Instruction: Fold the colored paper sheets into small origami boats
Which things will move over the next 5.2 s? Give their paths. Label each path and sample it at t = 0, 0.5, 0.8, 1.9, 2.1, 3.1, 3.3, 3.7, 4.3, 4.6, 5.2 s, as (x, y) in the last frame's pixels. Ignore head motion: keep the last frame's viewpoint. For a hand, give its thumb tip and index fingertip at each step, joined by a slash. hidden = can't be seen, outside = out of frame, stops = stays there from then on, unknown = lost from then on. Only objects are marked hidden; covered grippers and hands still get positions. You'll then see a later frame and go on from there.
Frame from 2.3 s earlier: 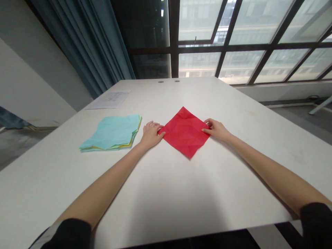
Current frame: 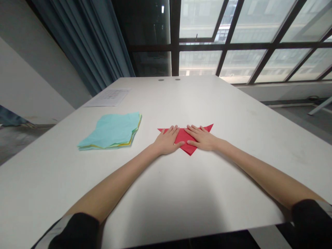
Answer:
red paper sheet: (186, 138) (188, 138) (188, 138) (187, 138) (188, 139) (190, 133) (190, 134) (188, 133) (187, 131) (187, 129) (184, 128)
left hand: (184, 142)/(179, 128) (178, 140)/(173, 127) (177, 141)/(171, 127) (176, 141)/(170, 127) (176, 140)/(171, 128) (175, 139)/(169, 125) (175, 138)/(167, 124) (170, 134)/(168, 124) (170, 128)/(172, 125) (175, 132)/(175, 127) (173, 130)/(173, 124)
right hand: (186, 142)/(184, 129) (197, 139)/(194, 127) (200, 135)/(199, 125) (199, 140)/(195, 126) (199, 137)/(197, 127) (204, 124)/(204, 127) (205, 126)/(206, 128) (206, 129)/(203, 121) (205, 125)/(206, 120) (205, 122)/(207, 118) (205, 122)/(209, 113)

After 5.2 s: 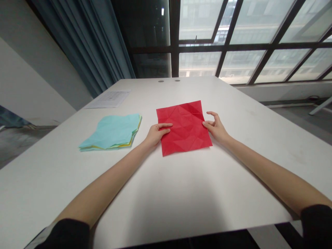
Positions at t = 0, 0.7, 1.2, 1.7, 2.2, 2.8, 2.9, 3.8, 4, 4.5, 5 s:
red paper sheet: (183, 129) (183, 128) (185, 129) (184, 130) (184, 130) (189, 138) (190, 140) (182, 132) (181, 132) (182, 136) (178, 135)
left hand: (172, 130)/(173, 125) (172, 131)/(172, 125) (175, 132)/(173, 125) (176, 131)/(174, 124) (177, 129)/(176, 126) (180, 133)/(180, 131) (181, 134)/(180, 132) (175, 125)/(173, 124) (173, 125)/(172, 125) (182, 132)/(179, 129) (179, 130)/(177, 129)
right hand: (203, 123)/(207, 114) (199, 129)/(196, 123) (201, 127)/(198, 122) (198, 127)/(196, 124) (199, 125)/(197, 124) (198, 125)/(196, 126) (198, 125)/(196, 126) (193, 131)/(191, 123) (192, 133)/(191, 128) (192, 136)/(190, 135) (197, 123)/(191, 125)

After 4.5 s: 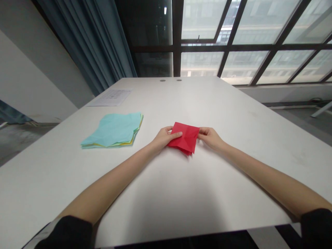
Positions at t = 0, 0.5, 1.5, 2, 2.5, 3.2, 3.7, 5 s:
red paper sheet: (184, 137) (180, 136) (186, 131) (190, 142) (186, 137) stops
left hand: (184, 133)/(180, 130) (181, 131)/(179, 129) (175, 131)/(175, 131) (185, 146)/(190, 146) (186, 145)/(187, 141) (186, 145)/(186, 134) (181, 139)/(181, 132) (174, 135)/(177, 131)
right hand: (194, 137)/(191, 135) (199, 124)/(193, 126) (196, 129)/(199, 121) (194, 132)/(194, 124) (195, 135)/(190, 134) (191, 143)/(187, 135) (193, 140)/(188, 133) (200, 137)/(195, 136)

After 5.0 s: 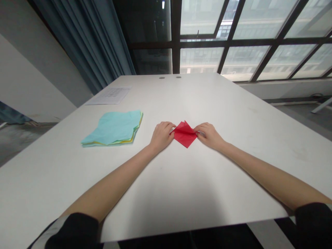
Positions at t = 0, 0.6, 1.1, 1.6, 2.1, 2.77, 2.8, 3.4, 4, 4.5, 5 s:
left hand: (173, 132)/(176, 128) (176, 137)/(179, 137) (184, 141)/(182, 137) (176, 133)/(175, 135) (173, 132)/(174, 130) (172, 134)/(177, 134) (172, 134)/(177, 134) (178, 138)/(184, 138) (178, 138)/(184, 138) (174, 135)/(177, 135) (169, 131)/(171, 133)
right hand: (198, 134)/(193, 133) (198, 135)/(192, 136) (190, 142)/(189, 136) (189, 139)/(188, 134) (190, 139)/(188, 134) (189, 139)/(188, 134) (189, 139)/(188, 134) (189, 139)/(187, 132) (193, 140)/(186, 142) stops

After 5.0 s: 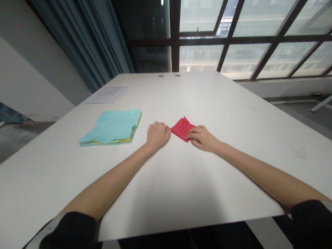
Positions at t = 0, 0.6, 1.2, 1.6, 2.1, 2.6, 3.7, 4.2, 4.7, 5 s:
red paper sheet: (184, 129) (186, 128) (186, 125) (185, 123) (185, 128) (186, 127) (185, 129) (186, 134) stops
left hand: (168, 129)/(169, 132) (176, 128)/(174, 128) (183, 129)/(182, 128) (175, 126)/(172, 119) (175, 128)/(174, 126) (175, 128)/(174, 125) (180, 131)/(177, 126) (175, 135)/(177, 131) (174, 134)/(177, 132) (172, 135)/(177, 135)
right hand: (193, 139)/(186, 140) (190, 138)/(185, 137) (192, 131)/(188, 125) (193, 126)/(197, 118) (194, 127)/(194, 126) (194, 126)/(195, 124) (191, 130)/(191, 126) (194, 133)/(191, 131) (198, 131)/(193, 130) (200, 133)/(192, 134)

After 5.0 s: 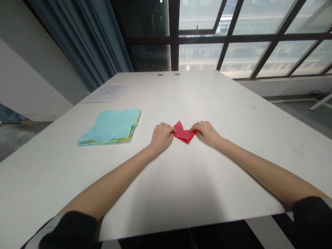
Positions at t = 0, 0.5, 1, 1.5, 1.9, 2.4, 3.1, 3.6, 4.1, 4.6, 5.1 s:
red paper sheet: (184, 134) (184, 135) (183, 133) (183, 133) (184, 136) (184, 136) (183, 136) (185, 133) (185, 124) (184, 129) (183, 132)
left hand: (171, 133)/(176, 133) (180, 137)/(180, 135) (173, 132)/(173, 133) (170, 130)/(173, 129) (173, 134)/(178, 135) (174, 135)/(178, 136) (177, 133)/(177, 133) (180, 135)/(178, 133) (182, 132)/(177, 131) (183, 131)/(180, 128) (184, 131)/(179, 128)
right hand: (199, 131)/(190, 132) (187, 139)/(186, 134) (187, 140)/(185, 133) (186, 140)/(185, 133) (187, 140)/(186, 133) (187, 140)/(184, 135) (187, 144)/(187, 142) (188, 142)/(186, 141) (188, 133)/(185, 128) (187, 130)/(186, 127) (183, 135)/(185, 130)

